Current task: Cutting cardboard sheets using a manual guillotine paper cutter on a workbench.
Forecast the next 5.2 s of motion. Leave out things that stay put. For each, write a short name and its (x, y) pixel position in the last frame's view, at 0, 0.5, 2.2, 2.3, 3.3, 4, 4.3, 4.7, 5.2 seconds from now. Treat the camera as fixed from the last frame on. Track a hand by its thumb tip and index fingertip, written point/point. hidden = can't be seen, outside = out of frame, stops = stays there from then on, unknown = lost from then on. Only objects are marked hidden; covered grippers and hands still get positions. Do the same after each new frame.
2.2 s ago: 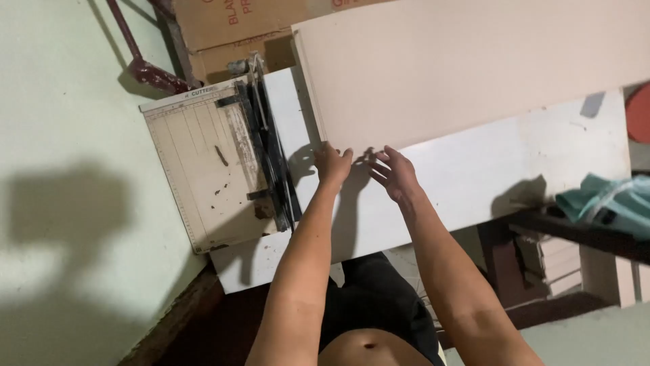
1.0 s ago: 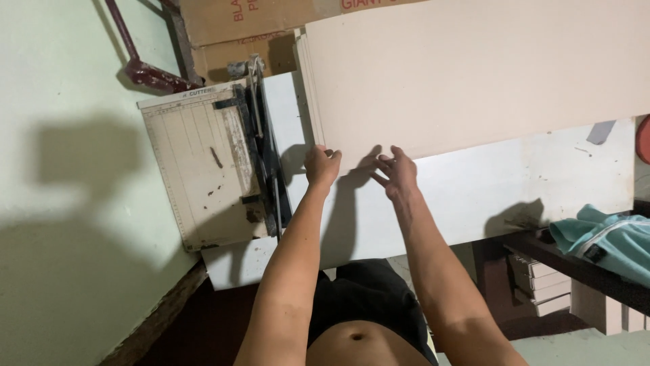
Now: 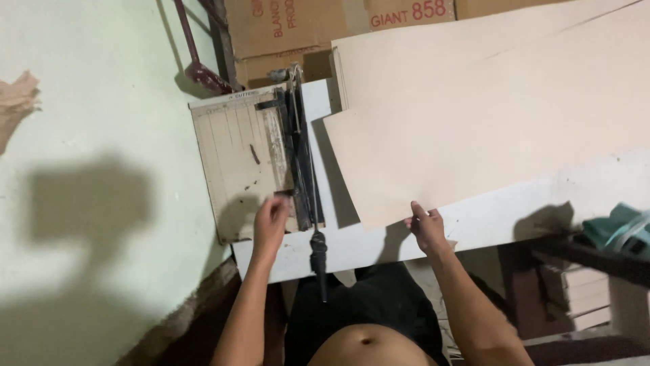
large beige cardboard sheet: (498, 117) (461, 165) (449, 127) (449, 127) (423, 135) (412, 140) (417, 133) (417, 133) (455, 134)
narrow beige cardboard strip: hidden hidden (301, 156) (301, 156) (237, 144) (237, 144) (237, 144) (237, 144) hidden
narrow beige cardboard strip: hidden hidden hidden hidden hidden hidden hidden (302, 151) (261, 161)
left hand: (287, 205)/(287, 202) (276, 237)/(276, 232) (308, 207)/(315, 200) (308, 208)/(315, 202) (308, 193)/(297, 151) (303, 197)/(295, 150) (303, 199)/(293, 148) (309, 192)/(312, 162) (278, 213)/(278, 214)
right hand: (413, 204)/(417, 207) (365, 228)/(368, 233) (333, 235)/(337, 223) (344, 222)/(350, 216) (354, 194)/(355, 202) (346, 201)/(344, 217) (298, 269)/(323, 230) (302, 267)/(329, 231) (385, 201)/(388, 213)

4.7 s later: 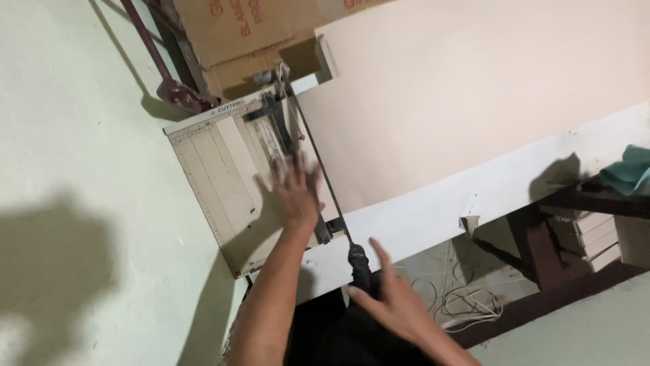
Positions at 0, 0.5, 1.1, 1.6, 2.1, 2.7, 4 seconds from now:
large beige cardboard sheet: (477, 107) (487, 105) (465, 100) (493, 95) (493, 95) (468, 102) (481, 107)
guillotine cutter blade arm with black handle: (337, 205) (337, 195) (337, 195) (331, 176) (338, 195) stops
narrow beige cardboard strip: (309, 153) (266, 173) (250, 158) (250, 158) hidden hidden hidden
narrow beige cardboard strip: hidden hidden hidden (313, 148) (298, 169) (250, 163) hidden
left hand: (325, 196)/(322, 163) (297, 225)/(296, 226) (326, 202)/(307, 156) (328, 203)/(307, 153) (321, 224)/(318, 225) (329, 202)/(306, 159) (310, 224)/(312, 226)
right hand: (356, 285)/(370, 236) (412, 190)/(413, 201) (378, 190)/(376, 210) (352, 264)/(359, 233) (408, 178)/(408, 189) (385, 191)/(381, 203) (410, 177)/(412, 187)

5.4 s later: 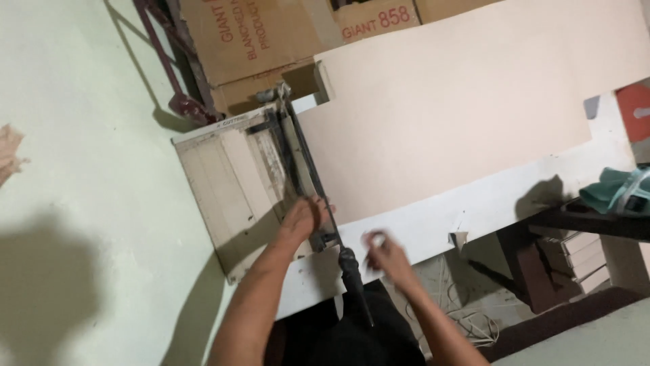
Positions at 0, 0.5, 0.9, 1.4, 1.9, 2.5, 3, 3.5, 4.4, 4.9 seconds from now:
large beige cardboard sheet: (442, 127) (433, 144) (429, 129) (436, 123) (436, 123) (423, 136) (430, 129) (430, 129) (416, 129) (425, 126)
guillotine cutter blade arm with black handle: (329, 208) (329, 208) (329, 208) (324, 192) (326, 206) (326, 206) (326, 202) (330, 203) (330, 203) (324, 189)
narrow beige cardboard strip: (306, 175) (243, 174) (243, 174) (243, 174) (243, 174) hidden hidden hidden hidden hidden
narrow beige cardboard strip: hidden hidden hidden (307, 166) (294, 181) (249, 175) (249, 175) (249, 175) hidden hidden
narrow beige cardboard strip: hidden hidden hidden hidden hidden hidden hidden (308, 176) (232, 186) (232, 186)
left hand: (304, 195)/(312, 192) (307, 205)/(297, 188) (315, 210)/(297, 173) (315, 211)/(300, 169) (313, 225)/(309, 233) (324, 213)/(303, 172) (319, 217)/(301, 171) (318, 225)/(320, 224) (319, 216)/(303, 173) (319, 213)/(301, 171)
right hand: (366, 236)/(368, 232) (372, 223)/(370, 234) (361, 209)/(367, 228) (353, 274)/(351, 244) (390, 203)/(395, 210) (368, 208)/(366, 219) (345, 282)/(350, 246) (375, 228)/(378, 227) (366, 205)/(368, 224) (352, 263)/(350, 238)

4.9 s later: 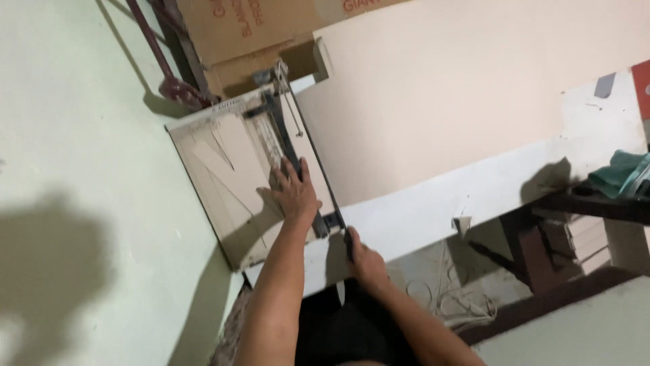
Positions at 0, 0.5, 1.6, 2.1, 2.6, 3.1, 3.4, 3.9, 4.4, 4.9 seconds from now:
large beige cardboard sheet: (427, 117) (427, 117) (410, 129) (423, 130) (423, 130) (424, 133) (406, 139) (406, 129) (406, 129) (420, 156)
guillotine cutter blade arm with black handle: (325, 183) (329, 199) (329, 199) (324, 188) (328, 202) (328, 202) (328, 202) (327, 194) (331, 204) (331, 204)
narrow beige cardboard strip: (308, 155) (291, 170) (244, 166) hidden hidden hidden hidden hidden hidden hidden
narrow beige cardboard strip: hidden hidden hidden (308, 163) (301, 173) (241, 167) hidden hidden hidden hidden
narrow beige cardboard strip: hidden hidden hidden hidden hidden hidden hidden hidden (308, 163) (262, 177)
left hand: (320, 208)/(301, 164) (316, 234)/(316, 227) (311, 197)/(294, 154) (314, 197)/(297, 151) (318, 214)/(313, 224) (298, 191)/(297, 170) (324, 198)/(304, 164) (318, 212)/(300, 161) (320, 204)/(328, 190) (292, 228)/(294, 222)
right hand: (354, 259)/(352, 234) (395, 189)/(391, 201) (350, 207)/(340, 226) (344, 262)/(348, 236) (381, 203)/(390, 207) (379, 203)/(382, 214) (363, 206)/(362, 214) (339, 268)/(353, 227) (354, 268)/(359, 234) (386, 215)/(387, 224)

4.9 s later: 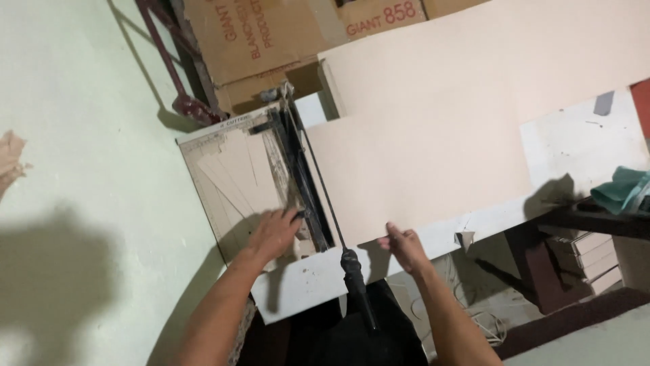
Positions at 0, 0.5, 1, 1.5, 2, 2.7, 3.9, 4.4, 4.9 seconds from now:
large beige cardboard sheet: (421, 163) (399, 145) (407, 144) (407, 144) (422, 135) (442, 122) (408, 142) (395, 138) (395, 138)
guillotine cutter blade arm with black handle: (333, 211) (333, 211) (328, 193) (331, 207) stops
narrow beige cardboard strip: hidden hidden (311, 168) (297, 180) (262, 179) (260, 183) hidden hidden hidden
left hand: (295, 233)/(296, 227) (321, 217)/(303, 175) (324, 218)/(304, 171) (317, 241)/(314, 243) (287, 209)/(253, 191) (277, 217)/(241, 204) (324, 210)/(307, 168) (319, 212)/(302, 164) (324, 217)/(334, 211)
right hand: (388, 221)/(390, 230) (369, 215)/(369, 232) (346, 273)/(355, 243) (407, 203)/(409, 211) unknown

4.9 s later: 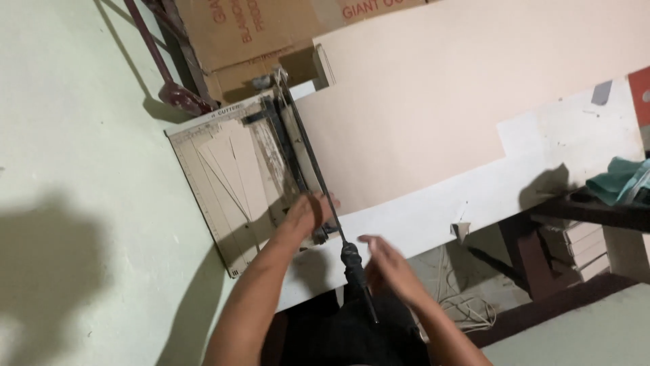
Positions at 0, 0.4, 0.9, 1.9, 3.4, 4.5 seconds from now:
large beige cardboard sheet: (399, 127) (405, 141) (395, 126) (390, 131) (390, 131) (381, 142)
narrow beige cardboard strip: (305, 165) (230, 189) (223, 182) hidden hidden hidden
narrow beige cardboard strip: hidden hidden hidden (292, 168) (240, 163) hidden
left hand: (320, 208)/(331, 201) (272, 223)/(281, 212) (316, 203)/(299, 161) (319, 232)/(317, 231) (320, 200)/(300, 157) (320, 195)/(305, 161)
right hand: (371, 244)/(365, 231) (388, 200)/(395, 206) (364, 198)/(365, 215) (386, 201)/(398, 203) (352, 267)/(356, 233) (365, 199)/(363, 210)

